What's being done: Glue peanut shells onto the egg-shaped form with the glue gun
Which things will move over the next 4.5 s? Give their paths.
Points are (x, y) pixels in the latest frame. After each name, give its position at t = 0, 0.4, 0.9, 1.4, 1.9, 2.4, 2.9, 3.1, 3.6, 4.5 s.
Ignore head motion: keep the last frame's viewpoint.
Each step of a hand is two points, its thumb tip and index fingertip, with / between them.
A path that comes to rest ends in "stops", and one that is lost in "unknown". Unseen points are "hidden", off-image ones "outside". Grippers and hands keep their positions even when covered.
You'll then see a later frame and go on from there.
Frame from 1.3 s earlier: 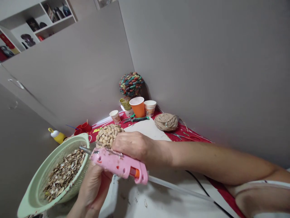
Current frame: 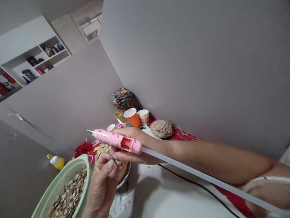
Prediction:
pink hot glue gun: (116, 140) (118, 148) (122, 160) (124, 160) (125, 159) (124, 159) (124, 159) (124, 159) (123, 159) (121, 155)
peanut shell piece: (113, 159) (102, 157) (89, 156) (88, 155) (88, 155) (88, 155) (87, 156) (86, 156) (86, 156) (90, 163)
left hand: (113, 162)/(110, 156) (99, 161)/(97, 153) (88, 161)/(84, 152) (91, 160)/(85, 151) (92, 159)/(85, 152) (91, 159)/(84, 152) (90, 160)/(83, 152) (90, 160)/(82, 153) (89, 160)/(81, 153) (88, 168)/(80, 162)

